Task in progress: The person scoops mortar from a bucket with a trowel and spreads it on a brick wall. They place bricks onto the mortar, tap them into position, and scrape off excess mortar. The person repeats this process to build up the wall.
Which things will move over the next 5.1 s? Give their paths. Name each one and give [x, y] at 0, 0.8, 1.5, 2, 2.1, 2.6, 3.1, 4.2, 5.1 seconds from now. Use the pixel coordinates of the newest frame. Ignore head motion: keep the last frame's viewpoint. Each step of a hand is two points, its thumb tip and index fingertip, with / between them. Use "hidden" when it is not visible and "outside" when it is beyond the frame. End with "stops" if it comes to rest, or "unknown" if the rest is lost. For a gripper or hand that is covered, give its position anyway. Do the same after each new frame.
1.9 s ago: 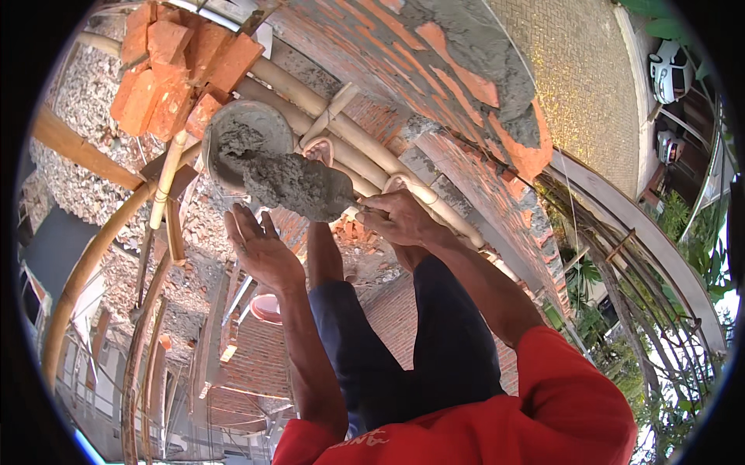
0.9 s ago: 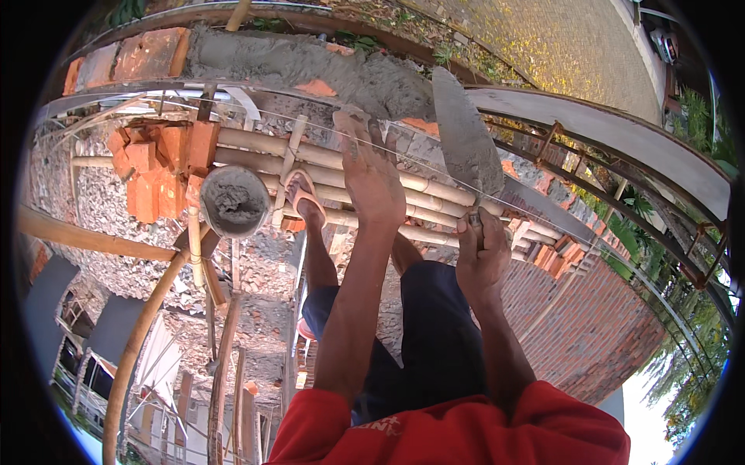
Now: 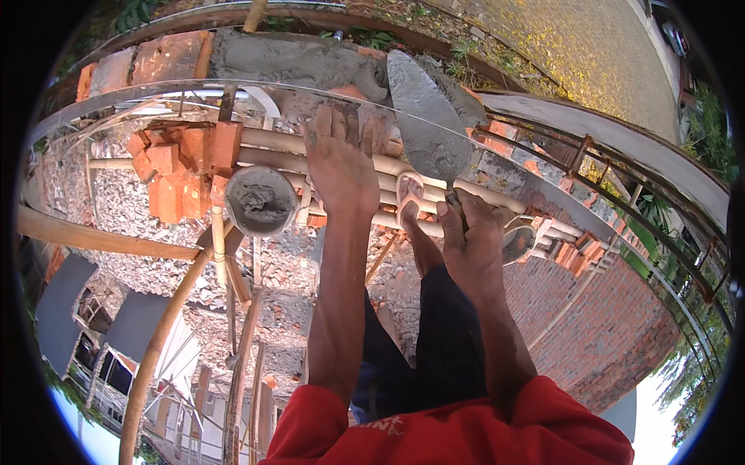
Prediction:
steel trowel with wooden handle: [433, 137] [484, 165] [425, 126] [455, 128] [470, 131] [454, 235] [462, 79] [406, 112] [462, 189]
left hand: [301, 123]/[327, 100] [313, 198]/[343, 173] [321, 308]/[345, 282] [322, 298]/[348, 275] [320, 297]/[347, 275] [320, 281]/[349, 260] [319, 279]/[346, 257] unknown
right hand: [440, 205]/[447, 196] [484, 237]/[492, 225] [444, 181]/[461, 175] [460, 180]/[473, 174] [465, 183]/[477, 178] [489, 285]/[495, 270] [505, 77]/[516, 92] [403, 156]/[411, 163] [462, 240]/[459, 249]

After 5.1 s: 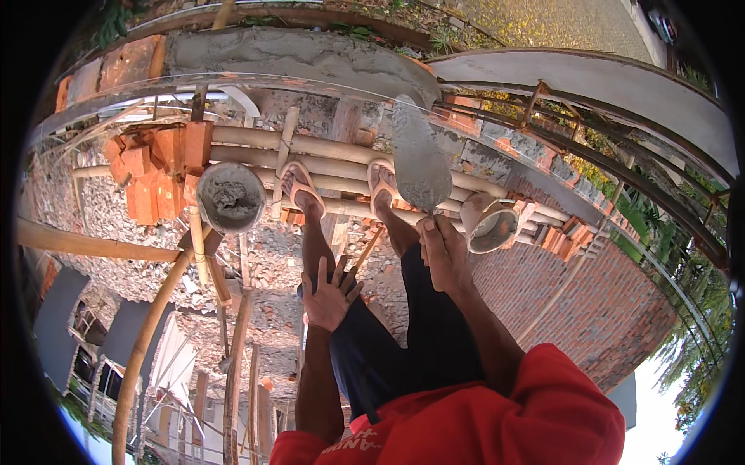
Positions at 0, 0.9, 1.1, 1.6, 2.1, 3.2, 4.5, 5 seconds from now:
steel trowel with wooden handle: [421, 167] [428, 186] [428, 160] [396, 148] [318, 159] [253, 191] stops
whole red brick: hidden hidden hidden hidden hidden [136, 204] outside [211, 46]
red brick with pale spots: [136, 162] [136, 162] [136, 162] [136, 162] [136, 162] [136, 162] [163, 176] [255, 272]
left hand: [300, 273]/[323, 255] [294, 270]/[319, 254] [291, 270]/[317, 254] [292, 272]/[319, 255] [283, 286]/[309, 257] [144, 193]/[128, 210] [178, 175]/[150, 179] [256, 275]/[242, 267]
right hand: [425, 222]/[424, 233] [451, 204]/[424, 226] [454, 183]/[425, 206] [382, 179]/[366, 182] [309, 206]/[314, 200] [250, 165]/[260, 155] [211, 67]/outside [217, 77]/[205, 10]

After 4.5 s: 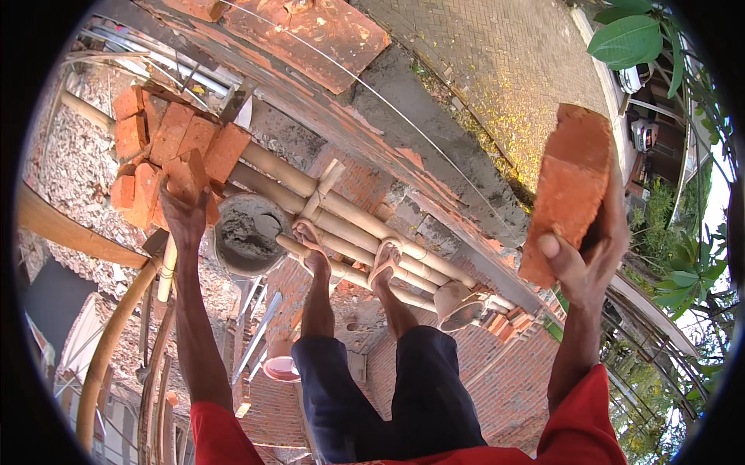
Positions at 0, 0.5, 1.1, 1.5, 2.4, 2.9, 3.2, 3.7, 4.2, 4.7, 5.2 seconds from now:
whole red brick: [568, 192] [401, 101] [437, 125] stops
red brick with pale spots: [186, 179] [298, 340] [363, 338] [523, 293] [493, 195] [506, 200] [524, 216] [478, 190] [514, 216] [505, 206] [505, 206]
left hand: [204, 186]/[165, 173] [303, 345]/[270, 327] [373, 366]/[322, 314] [428, 301]/[415, 253] [407, 173]/[434, 146] [404, 166]/[436, 144] [466, 258]/[500, 252] [487, 210]/[508, 176] [517, 212]/[548, 170] [220, 266]/[203, 255] [127, 188]/[106, 195]
right hand: [523, 222]/[581, 122] [395, 145]/[429, 58] [456, 340]/[456, 233] [501, 342]/[540, 269] [480, 224]/[482, 182] [493, 209]/[504, 170] [541, 304]/[544, 279] [419, 358]/[425, 343] [417, 350]/[424, 337] [401, 311]/[408, 293] [307, 254]/[312, 228]

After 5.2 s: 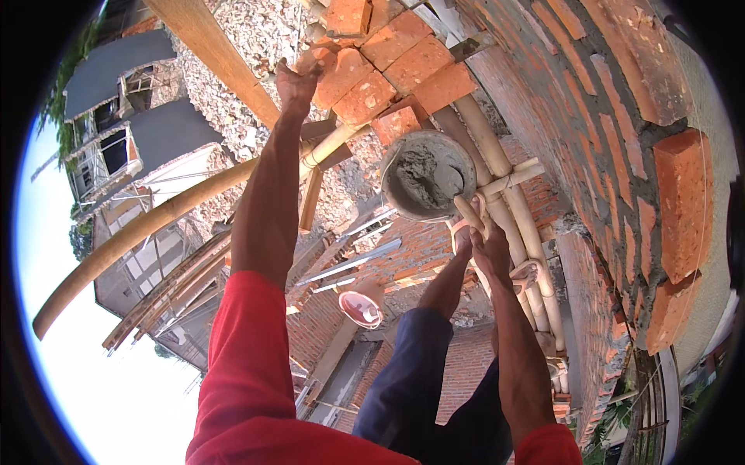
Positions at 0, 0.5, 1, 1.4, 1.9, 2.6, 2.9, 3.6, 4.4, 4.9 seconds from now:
steel trowel with wooden handle: [455, 192] [466, 201] [526, 292] [546, 358] [567, 333] [578, 390] [574, 300] [569, 324] [544, 371] [543, 369]
broken red brick piece: [314, 60] [317, 85] [525, 369] [537, 353] [556, 313] [554, 280] [573, 295] [586, 337] [674, 370] [663, 348]
left hand: [319, 64]/[289, 60] [287, 99]/[308, 83] [402, 310]/[458, 236] [486, 297]/[506, 270] [520, 264]/[533, 260] [522, 239]/[533, 238] [556, 252]/[545, 243] [569, 304]/[568, 278] [663, 368]/[679, 331] [650, 348]/[662, 322]
right hand: [473, 229]/[490, 208] [481, 242]/[493, 219] [504, 364]/[519, 352] [531, 399]/[544, 395] [539, 375]/[544, 372] [560, 358]/[563, 353] [546, 356]/[549, 353] [538, 371]/[545, 367] [509, 399]/[509, 405] [508, 396]/[506, 401]

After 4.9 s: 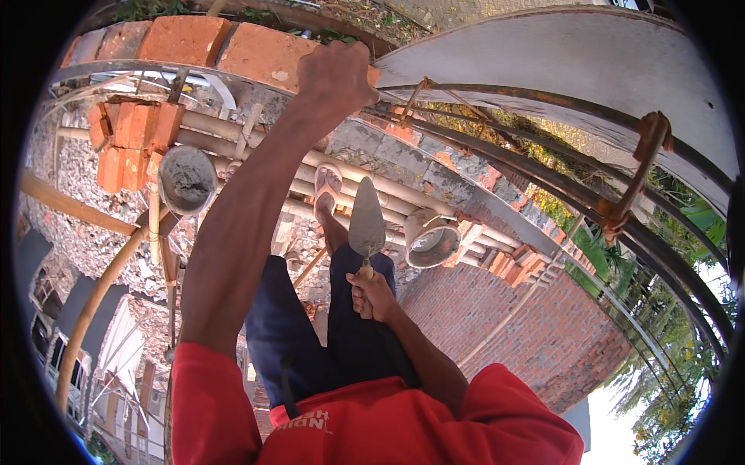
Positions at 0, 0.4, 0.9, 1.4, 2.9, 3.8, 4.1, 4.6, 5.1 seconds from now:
steel trowel with wooden handle: [367, 228] [367, 230] [367, 229] [367, 227] [373, 201] [370, 204] [342, 175] [298, 110] [317, 149]
whole red brick: [185, 41] [185, 41] [185, 41] [185, 41] [185, 41] [185, 41] [185, 41] [162, 38] [166, 34]
broken red brick piece: [367, 78] [364, 82] [366, 86] [366, 87] [359, 87] [346, 89] stops
left hand: [371, 96]/[349, 71] [369, 94]/[355, 66] [372, 98]/[355, 65] [375, 98]/[357, 68] [354, 72]/[340, 55] [324, 82]/[344, 58] [289, 25]/outside [246, 42]/[256, 24] [239, 36]/[249, 9]
right hand: [347, 275]/[358, 281] [347, 274]/[358, 280] [347, 273]/[359, 280] [348, 270]/[360, 278] [347, 247]/[353, 252] [366, 254]/[374, 249] [353, 224]/[363, 211] [311, 154]/[319, 134] [343, 206]/[354, 187]

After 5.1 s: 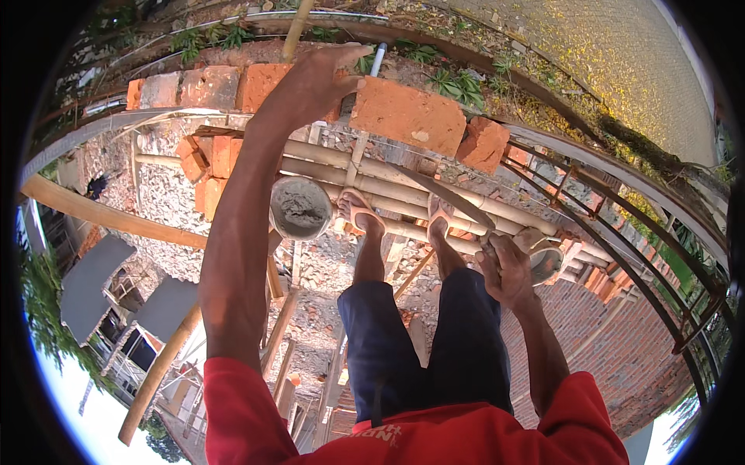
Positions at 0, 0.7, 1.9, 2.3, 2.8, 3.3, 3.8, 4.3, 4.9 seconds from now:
steel trowel with wooden handle: [453, 199] [357, 94] [323, 48] [278, 43] [259, 87] [286, 195] [321, 171] [340, 194] [327, 203]
grey mortar bucket: [300, 208] [300, 208] [300, 208] [300, 208] [300, 208] [316, 203] [322, 182] [325, 189] [316, 192]
whole red brick: [277, 88] [306, 95] [295, 97] [291, 94] [297, 112] stops
left hand: [359, 85]/[358, 54] [300, 96]/[309, 65] [378, 121]/[303, 78] [362, 99]/[314, 75] [330, 230]/[311, 210] [289, 233]/[299, 231] [285, 210]/[295, 207] [288, 216]/[301, 215] [278, 218]/[292, 217]
right hand: [480, 254]/[489, 237] [365, 163]/[381, 151] [363, 52]/[382, 59] [316, 32]/[344, 39] [293, 128]/[301, 106] [304, 200]/[305, 198] [335, 163]/[331, 156] [347, 196]/[354, 188] [340, 208]/[350, 203]

